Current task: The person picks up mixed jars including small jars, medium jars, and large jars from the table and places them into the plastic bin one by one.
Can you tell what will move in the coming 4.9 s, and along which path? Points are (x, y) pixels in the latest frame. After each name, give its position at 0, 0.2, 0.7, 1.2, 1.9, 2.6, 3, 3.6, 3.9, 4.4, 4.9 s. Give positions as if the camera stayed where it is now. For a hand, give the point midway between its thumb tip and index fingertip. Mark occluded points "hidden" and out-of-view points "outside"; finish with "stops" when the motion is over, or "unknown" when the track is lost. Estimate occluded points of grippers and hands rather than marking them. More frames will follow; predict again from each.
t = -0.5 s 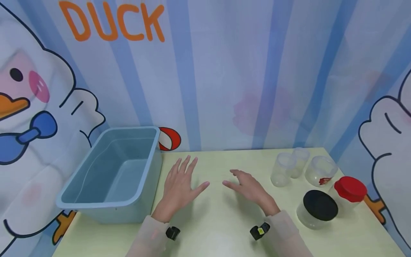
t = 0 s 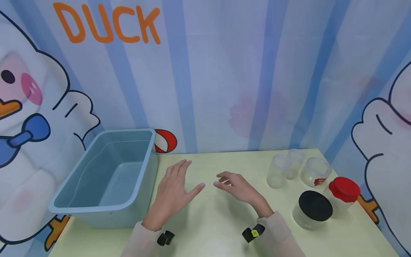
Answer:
left hand: (198, 169) (197, 170) (192, 172) (176, 171) (159, 171) (132, 169) (116, 168) (84, 172) (77, 173) (70, 176) (72, 179)
right hand: (214, 175) (211, 177) (205, 176) (201, 178) (190, 177) (176, 176) (168, 180) (157, 181) (155, 180) (150, 182) (146, 181)

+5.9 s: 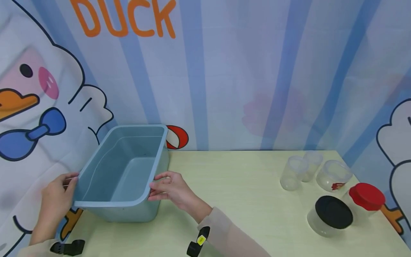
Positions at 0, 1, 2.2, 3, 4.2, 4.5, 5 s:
light blue plastic bin: (123, 173) (124, 174) (131, 174) (135, 174) (141, 174) (142, 174) (146, 174)
left hand: (86, 173) (87, 173) (94, 173) (98, 173) (104, 172) (106, 172) (110, 172)
right hand: (155, 178) (155, 179) (163, 179) (168, 179) (174, 179) (175, 179) (179, 180)

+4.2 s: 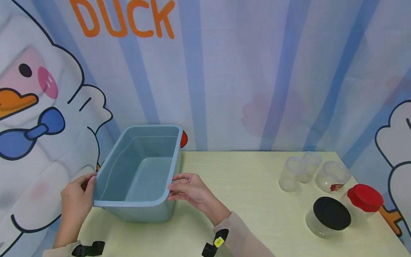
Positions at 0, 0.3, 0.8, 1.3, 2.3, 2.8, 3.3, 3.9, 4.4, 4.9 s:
light blue plastic bin: (139, 173) (141, 174) (144, 174) (147, 174) (153, 176) (155, 176) (156, 177) (159, 177) (162, 177) (163, 178)
left hand: (103, 172) (105, 172) (108, 172) (111, 173) (115, 174) (117, 174) (119, 175) (121, 175) (124, 175) (125, 175)
right hand: (172, 180) (174, 180) (178, 180) (182, 181) (186, 183) (188, 184) (190, 185) (192, 185) (194, 186) (196, 187)

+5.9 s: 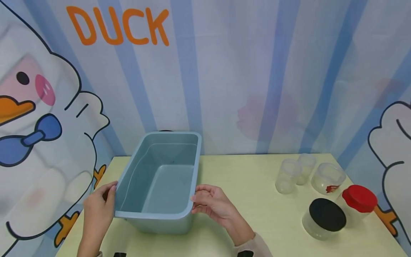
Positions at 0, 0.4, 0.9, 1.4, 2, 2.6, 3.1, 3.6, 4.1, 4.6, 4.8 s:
light blue plastic bin: (161, 182) (161, 182) (162, 183) (165, 184) (169, 184) (172, 184) (174, 185) (177, 185) (181, 186) (184, 186) (186, 186)
left hand: (123, 180) (123, 180) (124, 181) (126, 181) (130, 182) (132, 183) (134, 183) (137, 183) (140, 184) (144, 184) (145, 185)
right hand: (193, 191) (194, 191) (195, 191) (198, 192) (202, 193) (205, 194) (207, 193) (210, 194) (214, 195) (218, 195) (220, 195)

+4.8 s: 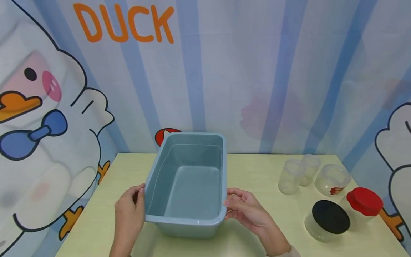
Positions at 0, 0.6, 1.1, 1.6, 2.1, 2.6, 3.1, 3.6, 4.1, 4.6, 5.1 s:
light blue plastic bin: (188, 184) (193, 184) (197, 184) (200, 185) (204, 185) (209, 185) (213, 186) (215, 186) (218, 187) (221, 187) (224, 188)
left hand: (148, 182) (153, 182) (156, 182) (160, 183) (163, 184) (168, 185) (171, 185) (173, 186) (175, 187) (177, 188) (180, 189)
right hand: (222, 194) (227, 194) (230, 194) (234, 194) (238, 194) (243, 196) (247, 196) (249, 195) (252, 195) (255, 196) (258, 196)

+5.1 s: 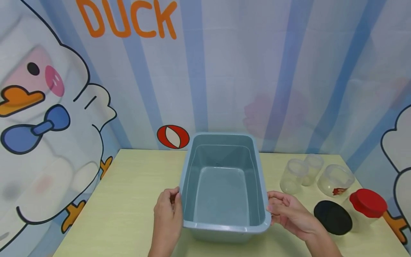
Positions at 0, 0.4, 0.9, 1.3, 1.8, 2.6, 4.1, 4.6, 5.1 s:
left hand: (181, 187) (184, 188) (186, 188) (186, 188) (186, 188) (186, 171) (191, 166) stops
right hand: (260, 195) (263, 196) (266, 197) (265, 197) (266, 197) (267, 197) (274, 195) (296, 189) (307, 195)

